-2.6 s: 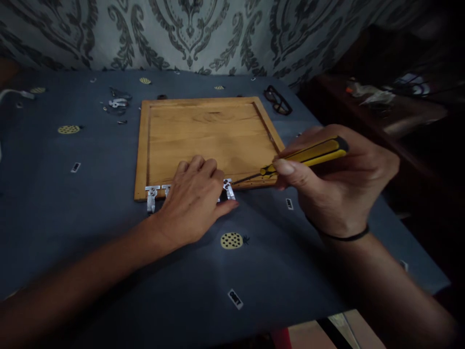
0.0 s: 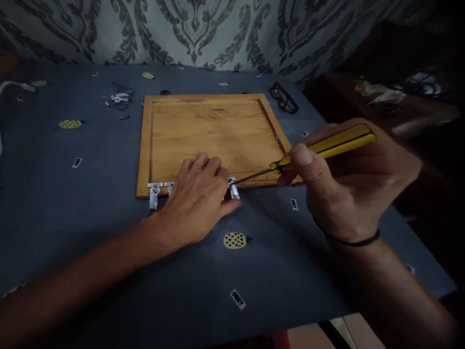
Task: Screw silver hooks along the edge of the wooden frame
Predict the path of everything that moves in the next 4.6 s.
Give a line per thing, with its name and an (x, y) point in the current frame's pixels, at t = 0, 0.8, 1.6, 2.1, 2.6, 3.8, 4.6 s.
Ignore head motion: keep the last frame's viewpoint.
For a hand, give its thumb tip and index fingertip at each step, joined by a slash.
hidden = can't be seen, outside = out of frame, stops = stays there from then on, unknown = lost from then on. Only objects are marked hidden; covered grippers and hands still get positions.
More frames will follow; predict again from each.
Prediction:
yellow and black screwdriver: (316, 151) (308, 159) (316, 156) (299, 147) (331, 147) (301, 158) (327, 148)
right hand: (275, 150)/(296, 158) (270, 163)/(280, 155) (279, 161)/(286, 155) (276, 157)/(274, 141) (308, 142)/(295, 159) (266, 165)/(272, 161) (284, 148)/(290, 155)

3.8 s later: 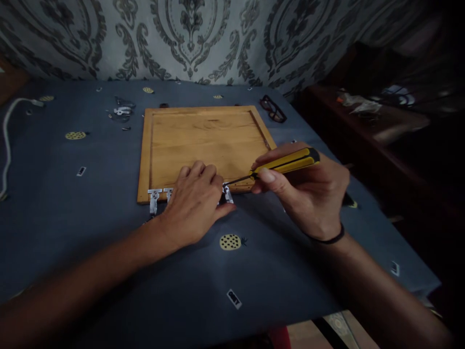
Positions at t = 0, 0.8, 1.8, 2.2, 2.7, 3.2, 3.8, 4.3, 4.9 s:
yellow and black screwdriver: (280, 166) (300, 158) (288, 164) (291, 162) (292, 163) (282, 153) (287, 165) (286, 165) (294, 162)
right hand: (252, 172)/(257, 168) (267, 158)/(272, 163) (257, 169)/(261, 171) (260, 167)/(261, 170) (260, 168)/(261, 177) (253, 164)/(255, 156) (245, 175)/(258, 175) (255, 176)/(253, 169) (260, 167)/(263, 162)

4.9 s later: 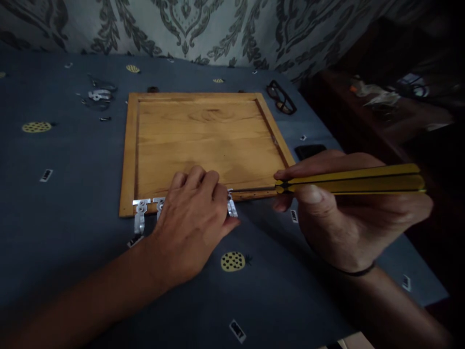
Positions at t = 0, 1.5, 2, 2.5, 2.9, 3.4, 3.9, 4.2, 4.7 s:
yellow and black screwdriver: (338, 182) (375, 176) (324, 178) (319, 181) (321, 186) (319, 183) (328, 185) (333, 186) (321, 187)
right hand: (280, 181)/(287, 177) (302, 175)/(307, 194) (275, 178)/(284, 195) (275, 186)/(280, 167) (281, 188)/(284, 182) (275, 190)/(284, 170) unknown

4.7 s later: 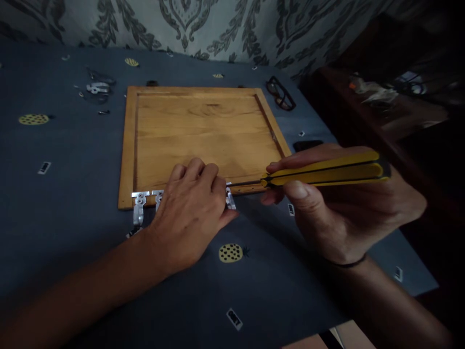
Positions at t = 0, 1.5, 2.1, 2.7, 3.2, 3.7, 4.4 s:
yellow and black screwdriver: (318, 174) (318, 186) (331, 177) (319, 175) (310, 170) (307, 174) (359, 168)
right hand: (270, 182)/(282, 164) (255, 187)/(271, 184) (278, 174)/(292, 175) (264, 179)/(277, 177) (268, 177)/(268, 178) (248, 181)/(264, 177) (300, 163)/(294, 165)

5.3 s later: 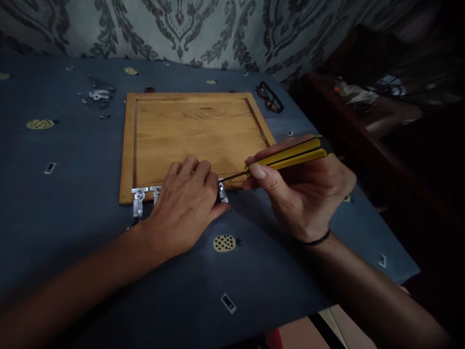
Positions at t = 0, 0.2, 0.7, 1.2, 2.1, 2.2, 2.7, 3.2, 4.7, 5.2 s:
yellow and black screwdriver: (280, 160) (278, 162) (283, 162) (295, 156) (283, 154) (283, 156) (285, 161) (284, 159) (288, 157) (303, 154)
right hand: (238, 166)/(251, 165) (231, 170)/(252, 177) (235, 164)/(259, 175) (254, 153)/(264, 162) (247, 163)/(248, 154) (244, 167)/(248, 160) (239, 170)/(255, 168) (245, 172)/(250, 176) (248, 161)/(258, 163) (261, 157)/(265, 172)

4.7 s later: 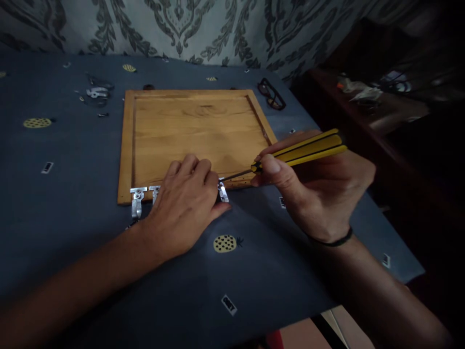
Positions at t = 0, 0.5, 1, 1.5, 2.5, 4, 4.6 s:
yellow and black screwdriver: (292, 155) (308, 153) (302, 156) (301, 155) (304, 165) (295, 169) (290, 170)
right hand: (250, 160)/(260, 161) (263, 156)/(267, 172) (258, 161)/(264, 165) (258, 164)/(261, 165) (261, 176)/(258, 162) (237, 182)/(260, 169) (244, 182)/(261, 181)

